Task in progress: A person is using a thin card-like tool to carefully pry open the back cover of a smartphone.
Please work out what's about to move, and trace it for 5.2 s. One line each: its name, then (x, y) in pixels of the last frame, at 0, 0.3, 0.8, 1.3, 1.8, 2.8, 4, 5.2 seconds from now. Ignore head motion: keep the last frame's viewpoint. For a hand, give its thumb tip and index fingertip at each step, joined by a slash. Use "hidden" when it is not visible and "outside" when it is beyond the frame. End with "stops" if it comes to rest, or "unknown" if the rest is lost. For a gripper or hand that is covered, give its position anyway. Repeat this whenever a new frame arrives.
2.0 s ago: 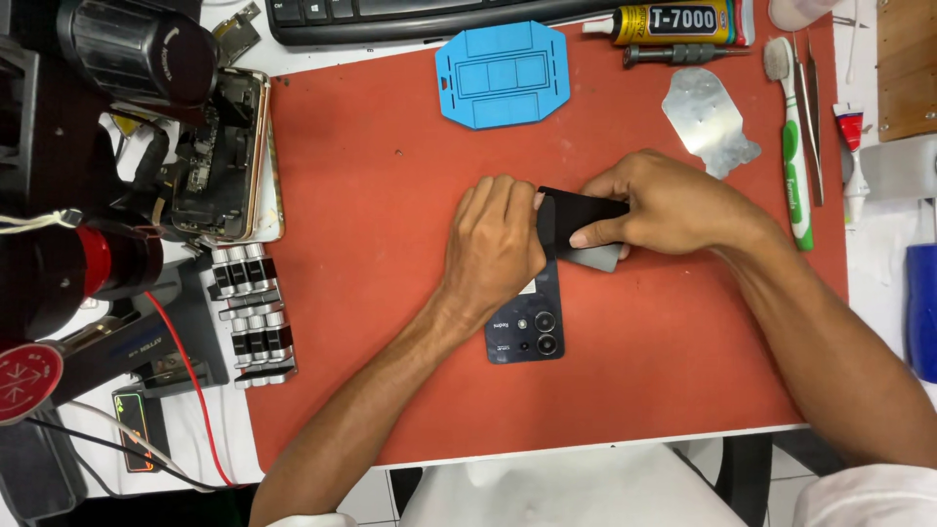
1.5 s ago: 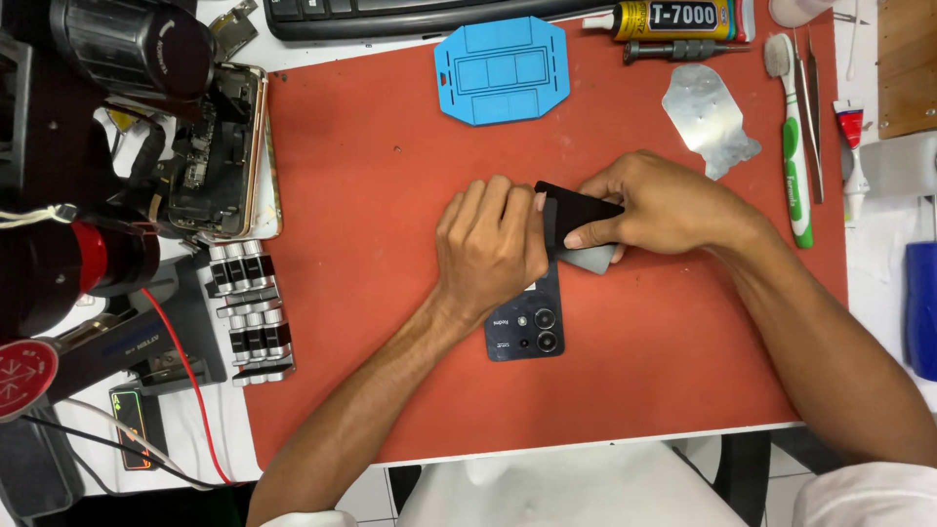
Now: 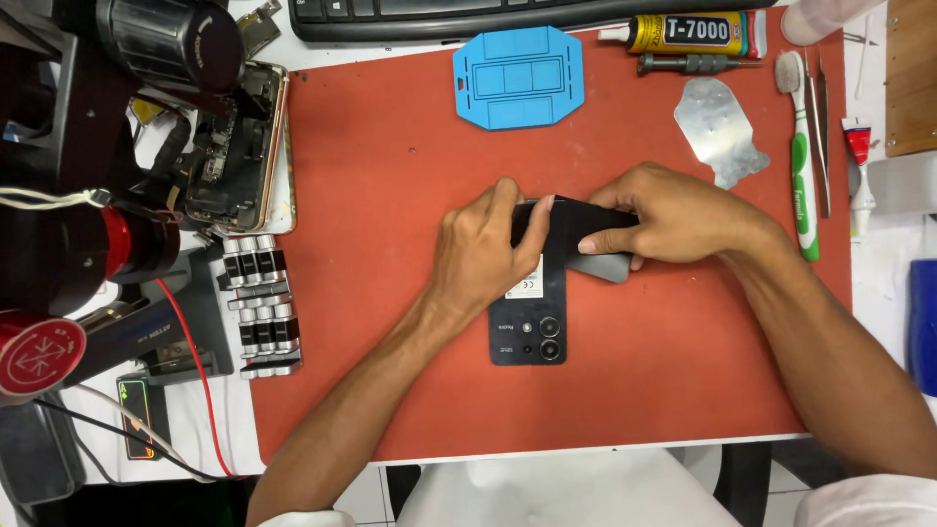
black smartphone body: (529, 281) (529, 282) (526, 284) (526, 279) (526, 277) (531, 232) stops
black phone back cover: (529, 280) (529, 280) (527, 282) (528, 279) (526, 278) (533, 227) stops
thin dark gray pry card: (594, 237) (598, 240) (591, 243) (596, 241) (595, 248) (601, 208) (601, 218) (600, 228)
left hand: (549, 203)/(520, 209) (552, 199)/(519, 213) (544, 196)/(515, 216) (541, 191)/(510, 219) (534, 188)/(507, 216) (576, 213)/(554, 142) (543, 215)/(511, 196) (546, 211)/(513, 180)
right hand: (588, 245)/(592, 250) (594, 251)/(607, 262) (578, 246)/(590, 260) (587, 245)/(597, 256) (585, 253)/(599, 266) (581, 219)/(582, 204) (580, 232)/(579, 227) (588, 241)/(585, 245)

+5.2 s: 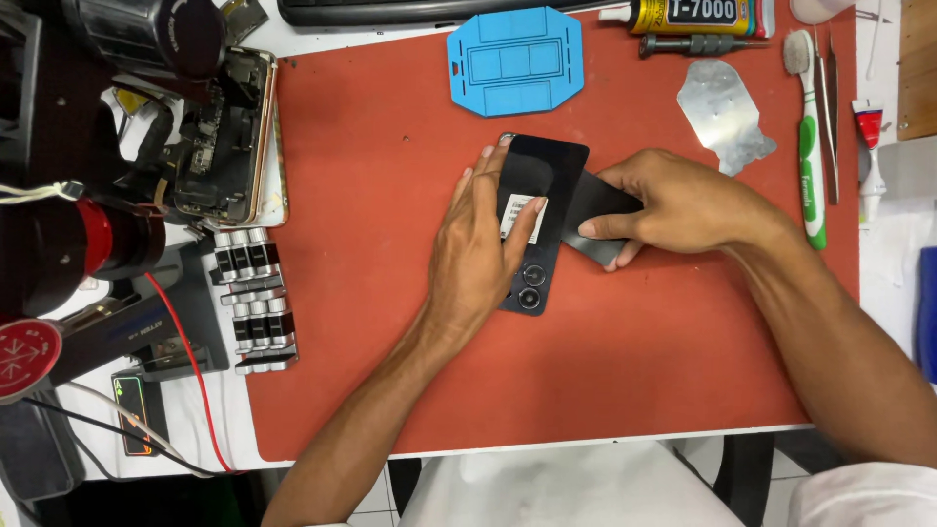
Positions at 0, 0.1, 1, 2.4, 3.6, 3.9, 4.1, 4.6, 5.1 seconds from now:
thin dark gray pry card: (599, 218) (598, 221) (598, 217) (593, 210) (592, 221) (593, 224) (596, 225) (593, 231) (590, 242)
left hand: (543, 203)/(509, 171) (543, 201)/(509, 172) (540, 201)/(507, 179) (538, 228)/(500, 186) (519, 244)/(500, 206) (521, 244)/(502, 205) (523, 243)/(506, 205) (523, 244)/(507, 214) (527, 240)/(510, 221)
right hand: (588, 232)/(584, 236) (590, 235)/(587, 239) (582, 232)/(580, 241) (571, 226)/(569, 228) (579, 226)/(581, 222) (581, 238)/(585, 233) (583, 244)/(587, 242) (576, 245)/(594, 254) (566, 255)/(585, 266)

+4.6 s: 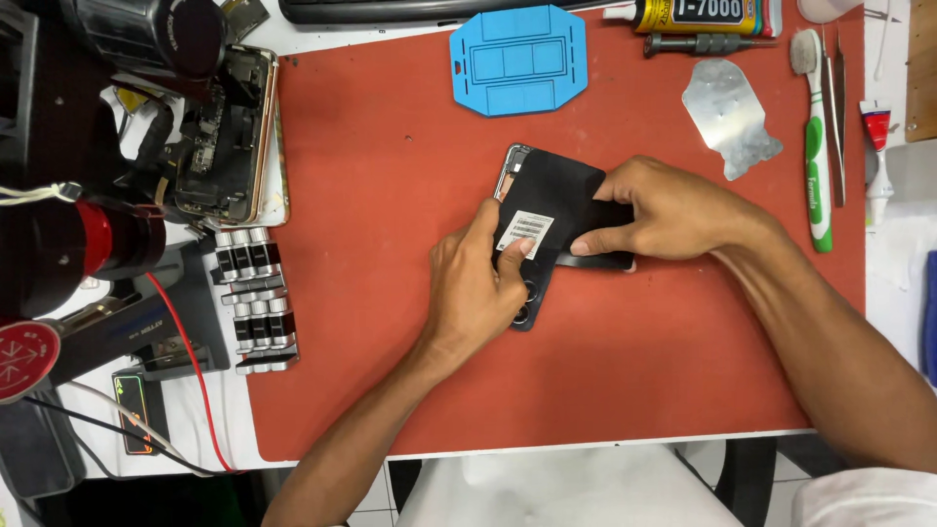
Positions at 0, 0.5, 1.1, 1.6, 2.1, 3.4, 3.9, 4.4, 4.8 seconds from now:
black smartphone body: (523, 239) (525, 235) (520, 236) (519, 234) (518, 233) (493, 217) (488, 215) stops
black phone back cover: (533, 236) (536, 234) (532, 236) (533, 238) (533, 234) (498, 208) (493, 207) stops
thin dark gray pry card: (596, 231) (592, 242) (594, 243) (576, 258) (585, 261) (562, 222) (563, 236) (569, 255) (572, 265)
left hand: (524, 243)/(509, 213) (528, 240)/(512, 220) (526, 236)/(508, 221) (524, 233)/(511, 226) (524, 233)/(513, 239) (496, 206)/(484, 217) (485, 202)/(481, 222) (478, 201)/(478, 220) (477, 204)/(477, 222)
right hand: (579, 245)/(596, 254) (568, 255)/(587, 266) (568, 255)/(590, 264) (543, 268)/(580, 280) (564, 274)/(545, 237) (539, 234)/(545, 218) (530, 247)/(538, 259) (545, 262)/(556, 276) (558, 272)/(569, 288)

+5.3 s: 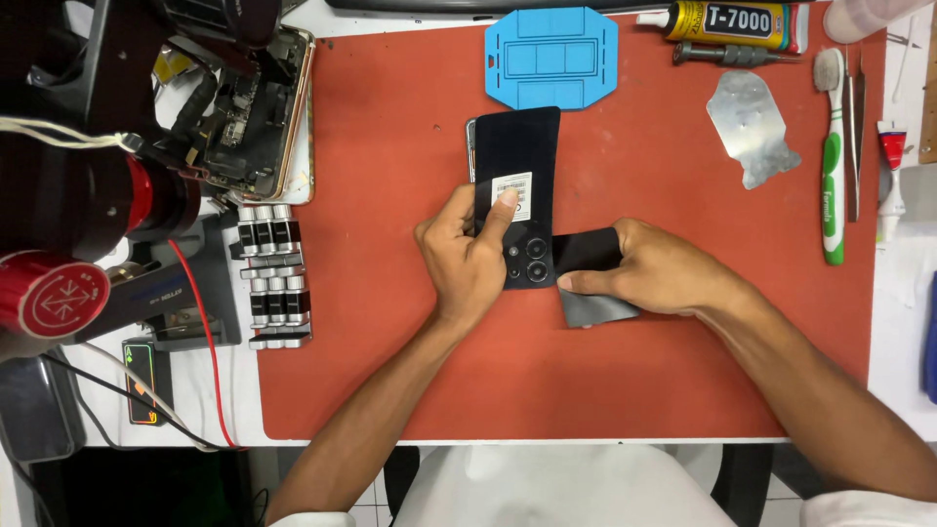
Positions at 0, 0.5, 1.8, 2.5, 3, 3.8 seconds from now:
black smartphone body: (511, 205) (509, 201) (503, 205) (498, 208) (507, 206) (517, 225)
black phone back cover: (515, 198) (509, 192) (519, 198) (526, 199) (542, 194) (559, 163)
thin dark gray pry card: (591, 277) (608, 295) (612, 209) stops
left hand: (504, 194)/(500, 219) (498, 187)/(493, 218) (518, 195)/(514, 195) (511, 191)/(518, 192) (488, 183)/(480, 131) (488, 262)/(457, 156)
right hand: (574, 281)/(576, 296) (587, 300)/(601, 316) (507, 287)/(535, 237) (539, 277)/(544, 253) (560, 269)/(559, 246) (612, 213)/(624, 187)

